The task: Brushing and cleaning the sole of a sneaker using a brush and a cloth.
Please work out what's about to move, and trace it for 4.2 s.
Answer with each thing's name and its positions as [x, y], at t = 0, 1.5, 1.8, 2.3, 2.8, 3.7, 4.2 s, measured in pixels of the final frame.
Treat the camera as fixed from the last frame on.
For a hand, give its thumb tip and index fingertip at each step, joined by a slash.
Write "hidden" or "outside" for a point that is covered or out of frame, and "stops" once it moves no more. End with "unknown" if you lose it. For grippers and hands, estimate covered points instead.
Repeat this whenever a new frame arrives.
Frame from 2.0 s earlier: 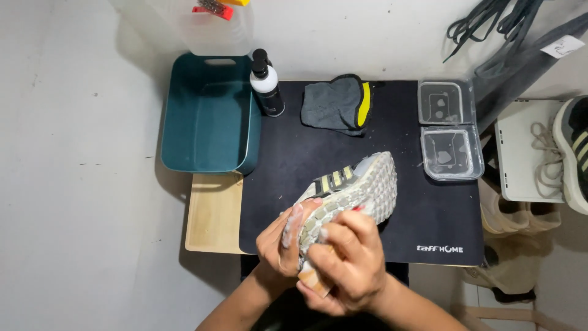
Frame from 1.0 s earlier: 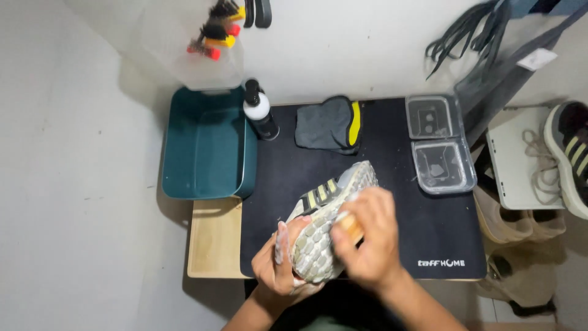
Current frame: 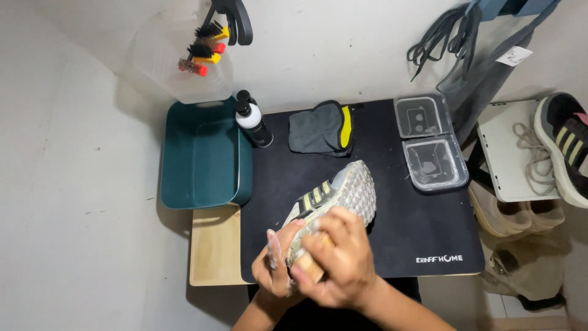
striped sneaker with grey treaded sole: [333, 204] [328, 203] [319, 224] [320, 212] [328, 214] [328, 218] [322, 222]
wooden scrub brush with black bristles: [311, 264] [293, 274] [351, 191] [326, 224] [300, 297] [296, 309] [324, 274]
left hand: [308, 251]/[274, 232] [304, 241]/[264, 235] [333, 259]/[258, 236] [313, 270]/[256, 229] [297, 272]/[259, 226] [296, 257]/[256, 228] [321, 265]/[248, 234]
right hand: [295, 268]/[307, 243] [280, 278]/[288, 255] [338, 188]/[345, 179] [314, 225]/[322, 209] [289, 301]/[297, 278] [286, 317]/[291, 290] [314, 281]/[316, 266]

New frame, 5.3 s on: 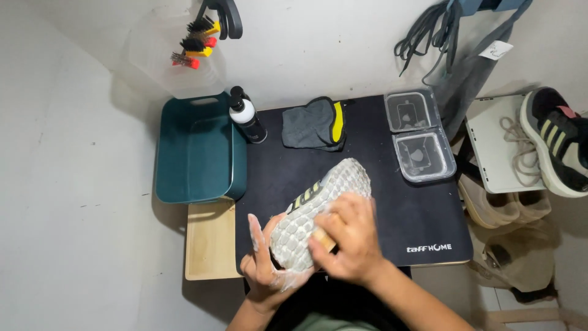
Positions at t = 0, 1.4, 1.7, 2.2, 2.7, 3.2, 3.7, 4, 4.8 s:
striped sneaker with grey treaded sole: [314, 211] [301, 220] [311, 227] [277, 230] [273, 231] [267, 234] [260, 232] [239, 250] [227, 244]
wooden scrub brush with black bristles: [323, 239] [312, 219] [347, 188] [354, 178] [361, 132] [349, 108] [338, 134] stops
grey and yellow microfiber cloth: [313, 125] [313, 125] [313, 125] [313, 125] [313, 125] [313, 125] [303, 129] [254, 221] [276, 223]
left hand: [321, 243]/[249, 219] [325, 255]/[247, 222] [323, 265]/[245, 231] [283, 266]/[194, 239] [281, 268]/[188, 240] [276, 271]/[189, 243] [270, 266]/[185, 237] [265, 266]/[200, 231] [263, 250]/[191, 225]
right hand: [310, 239]/[318, 225] [298, 220]/[308, 203] [335, 190]/[339, 178] [362, 166]/[351, 162] [357, 146]/[376, 131] [326, 123]/[340, 110] [307, 135]/[313, 130] [244, 291]/[273, 275] [275, 279]/[253, 265]

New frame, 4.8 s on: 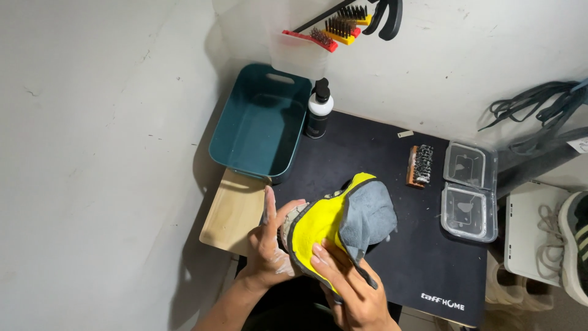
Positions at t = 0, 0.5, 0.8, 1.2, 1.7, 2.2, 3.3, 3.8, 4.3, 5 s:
striped sneaker with grey treaded sole: [294, 228] [340, 220] [339, 228] [337, 223] [334, 218] [346, 223] [350, 228] [358, 226] [356, 226] [366, 235]
grey and yellow microfiber cloth: [345, 225] [461, 309] [442, 308] [352, 245] [349, 244] [375, 239] [360, 250] [381, 238] [373, 237] [408, 254]
left hand: [322, 246]/[270, 196] [339, 256]/[277, 191] [337, 265]/[277, 200] [334, 272]/[284, 208] [330, 256]/[276, 198] [346, 265]/[294, 205] [349, 269]/[305, 212] [355, 265]/[313, 212] [351, 268]/[312, 219] [361, 274]/[323, 223]
right hand: [330, 279]/[317, 258] outside/[480, 319] [452, 299]/[431, 244] [323, 278]/[328, 231] [334, 258]/[330, 231] [362, 255]/[366, 229] [387, 257]/[362, 245] [366, 261]/[363, 238] [369, 258]/[366, 236] [460, 263]/[456, 240]

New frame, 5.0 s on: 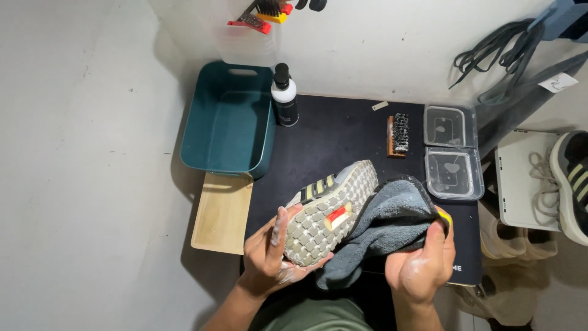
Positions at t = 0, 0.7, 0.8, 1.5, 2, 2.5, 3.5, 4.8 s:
striped sneaker with grey treaded sole: [331, 213] [318, 215] [315, 215] [307, 221] [301, 222] [307, 223] [284, 240] [323, 204]
grey and yellow microfiber cloth: [386, 225] [350, 240] [370, 237] [350, 213] [349, 215] [351, 222] [375, 246] [329, 244]
left hand: [335, 253]/[282, 210] [318, 259]/[258, 217] [313, 256]/[253, 212] [315, 256]/[258, 211] [308, 254]/[255, 212] [331, 220]/[297, 191] [355, 213]/[366, 195] [298, 258]/[267, 230]
right hand: [435, 225]/[429, 203] [374, 242]/[355, 228] [422, 256]/[430, 238] [352, 223]/[339, 200] [334, 209]/[336, 189] [330, 219]/[334, 195] [330, 232]/[351, 199] [283, 275]/[274, 251]

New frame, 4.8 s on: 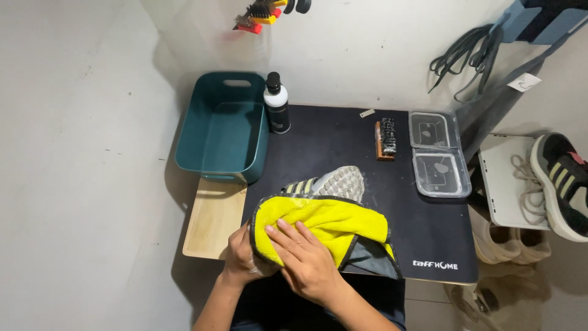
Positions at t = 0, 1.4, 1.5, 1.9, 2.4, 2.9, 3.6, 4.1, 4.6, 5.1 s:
striped sneaker with grey treaded sole: [317, 193] [307, 203] [307, 202] [300, 205] stops
grey and yellow microfiber cloth: [323, 232] [435, 244] [441, 245] [352, 185] [354, 190] [357, 184] [358, 188] [347, 193] [352, 196] [347, 199]
left hand: [293, 250]/[262, 219] [295, 246]/[270, 206] stops

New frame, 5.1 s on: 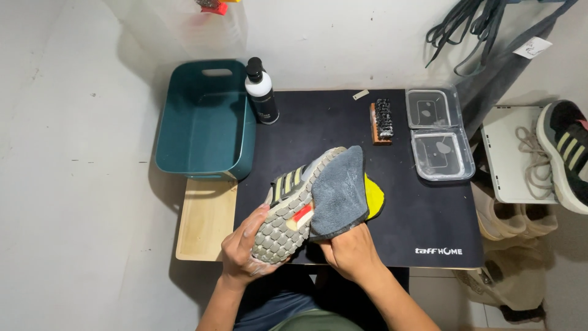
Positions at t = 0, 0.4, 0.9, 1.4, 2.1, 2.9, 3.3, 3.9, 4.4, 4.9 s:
striped sneaker with grey treaded sole: [293, 210] [294, 209] [293, 209] [300, 210] [295, 223] [304, 216] [295, 218] [323, 197] [331, 168] [305, 173]
grey and yellow microfiber cloth: [342, 195] [344, 198] [343, 202] [349, 232] [335, 204] [290, 264] [354, 259] [298, 245] [308, 217] [359, 217]
left hand: [293, 252]/[263, 213] [292, 254]/[263, 215] [293, 253]/[261, 213] [294, 257]/[259, 215] [297, 264]/[265, 227] [269, 258]/[257, 227] [290, 264]/[251, 222] [301, 238]/[283, 203] [290, 205]/[287, 186] [307, 213]/[262, 174]
right hand: [325, 230]/[327, 219] [327, 236]/[330, 230] [325, 244]/[330, 243] [354, 277]/[348, 278] [342, 217]/[346, 214] [282, 288]/[270, 285] [398, 229]/[374, 212] [313, 275]/[309, 254] [299, 244]/[290, 227] [385, 224]/[381, 207]

